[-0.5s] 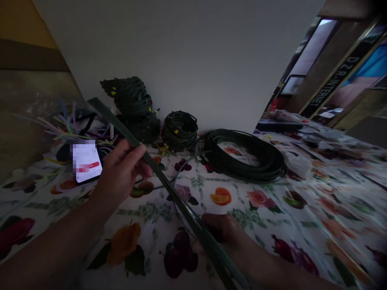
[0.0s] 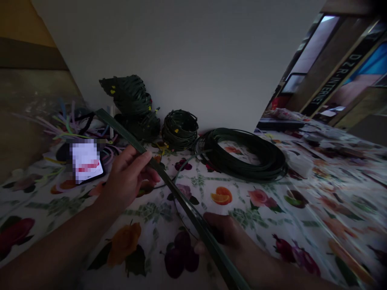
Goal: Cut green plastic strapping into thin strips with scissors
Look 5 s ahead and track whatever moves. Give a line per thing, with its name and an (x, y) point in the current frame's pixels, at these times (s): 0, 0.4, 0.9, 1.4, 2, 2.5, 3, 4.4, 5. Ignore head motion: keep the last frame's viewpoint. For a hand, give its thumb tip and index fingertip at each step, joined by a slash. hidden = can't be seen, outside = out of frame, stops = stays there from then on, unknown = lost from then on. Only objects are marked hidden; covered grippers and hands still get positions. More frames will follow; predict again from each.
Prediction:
length of green plastic strapping: (169, 183) (169, 183) (175, 189) (174, 190) (174, 191) (175, 193) (180, 199) (182, 204) (182, 203)
left hand: (154, 154)/(148, 158) (155, 155)/(149, 157) (161, 158)/(154, 164) (162, 158)/(154, 163) (157, 155)/(149, 160) (156, 156)/(149, 160) (164, 161)/(155, 167) (159, 157)/(152, 162) (159, 156)/(154, 160)

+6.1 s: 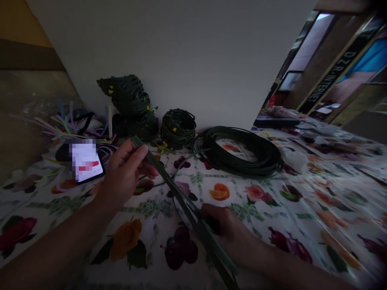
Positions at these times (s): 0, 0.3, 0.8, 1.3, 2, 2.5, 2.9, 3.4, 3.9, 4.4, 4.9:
green-handled scissors: (200, 221) (201, 218) (201, 216) (201, 221) (202, 217) (203, 218) (202, 217) (201, 214) stops
length of green plastic strapping: (180, 200) (182, 200) (184, 200) (183, 201) (186, 202) (187, 201) (188, 202) (189, 205) (189, 206) (191, 206) (194, 212)
left hand: (149, 149)/(144, 155) (154, 151)/(149, 155) (157, 153)/(151, 158) (157, 153)/(151, 160) (161, 155)/(154, 162) (161, 158)/(154, 167) (160, 155)/(155, 163) (163, 157)/(157, 166) (163, 157)/(157, 166) (164, 158)/(158, 167) (167, 162)/(161, 171)

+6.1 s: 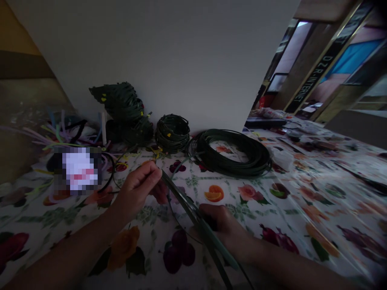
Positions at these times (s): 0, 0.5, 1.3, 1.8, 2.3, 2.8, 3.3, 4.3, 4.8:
green-handled scissors: (199, 217) (200, 215) (200, 215) (200, 214) (195, 204) (190, 197) (203, 169) (219, 132) (197, 190)
length of green plastic strapping: (194, 220) (197, 221) (201, 228) (203, 228) (203, 226) (204, 227) (207, 234) (210, 224) (199, 198)
thin green plastic strip: hidden hidden hidden hidden (261, 268) (250, 263) (244, 237) (248, 253) (248, 253)
left hand: (162, 171)/(160, 184) (162, 170)/(162, 183) (168, 179)/(170, 192) (172, 182)/(174, 195) (172, 177)/(171, 187) (172, 175)/(168, 182) (169, 175)/(166, 184) (155, 164)/(154, 170) (141, 154)/(138, 159)
right hand: (194, 231)/(205, 232) (194, 226)/(208, 229) (195, 226)/(208, 230) (193, 225)/(207, 226) (190, 215)/(204, 218) (191, 204)/(201, 208) (199, 176)/(210, 181) (208, 143)/(218, 144) (194, 207)/(198, 201)

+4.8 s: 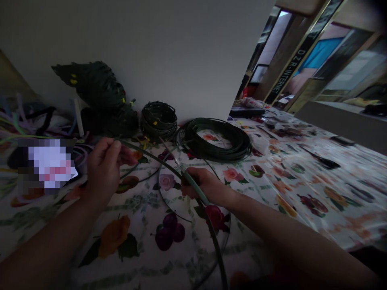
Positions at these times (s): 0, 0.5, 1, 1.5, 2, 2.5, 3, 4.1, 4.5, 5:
green-handled scissors: (185, 175) (181, 142) (188, 149) (198, 186) (191, 198) (189, 200) stops
length of green plastic strapping: (187, 182) (163, 137) (87, 93) (61, 111) (53, 109) (52, 106) (52, 106) (51, 103) (56, 106) (51, 106)
left hand: (125, 143)/(122, 148) (181, 192)/(185, 197) (153, 158)/(151, 164) (127, 142)/(127, 146) (121, 140)/(121, 144) (125, 142)/(126, 145) (126, 143)/(127, 146) stops
right hand: (182, 191)/(186, 185) (170, 158)/(176, 161) (180, 155)/(191, 161) (195, 201)/(202, 196) (187, 212)/(201, 210) (184, 212)/(198, 213) (183, 212)/(197, 213) (180, 209)/(195, 213) (180, 211)/(194, 213) (181, 213)/(196, 212)

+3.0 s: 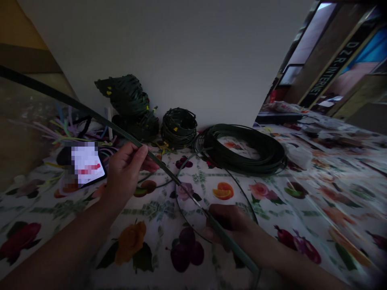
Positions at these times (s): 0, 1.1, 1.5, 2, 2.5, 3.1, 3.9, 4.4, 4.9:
length of green plastic strapping: (91, 114) (90, 110) (93, 113) (90, 113) (84, 107) (83, 103) (84, 103) (87, 108) (92, 113)
left hand: (149, 148)/(149, 151) (148, 148)/(148, 152) (148, 148)/(149, 152) (150, 149)/(150, 154) (149, 149)/(149, 154) (149, 148)/(149, 154) (149, 149)/(149, 154) (151, 151)/(151, 157) (153, 152)/(152, 159)
right hand: (203, 229)/(220, 234) (199, 226)/(217, 233) (200, 229)/(216, 233) (201, 231)/(218, 233) (199, 234)/(218, 235) (201, 232)/(219, 234) (202, 236)/(221, 235) stops

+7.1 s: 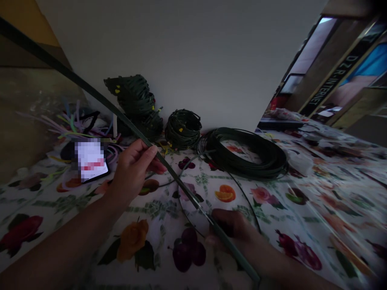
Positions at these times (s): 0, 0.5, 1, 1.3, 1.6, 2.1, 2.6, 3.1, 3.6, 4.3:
length of green plastic strapping: (106, 102) (106, 101) (113, 108) (115, 107) (112, 106) (111, 102) (112, 102) (116, 105) (119, 107) (118, 113)
left hand: (160, 148)/(156, 154) (160, 148)/(155, 153) (163, 151)/(157, 157) (166, 152)/(161, 158) (169, 153)/(161, 160) (168, 153)/(160, 161) (170, 155)/(163, 163) (173, 157)/(164, 165) (162, 148)/(160, 153) (166, 150)/(161, 156)

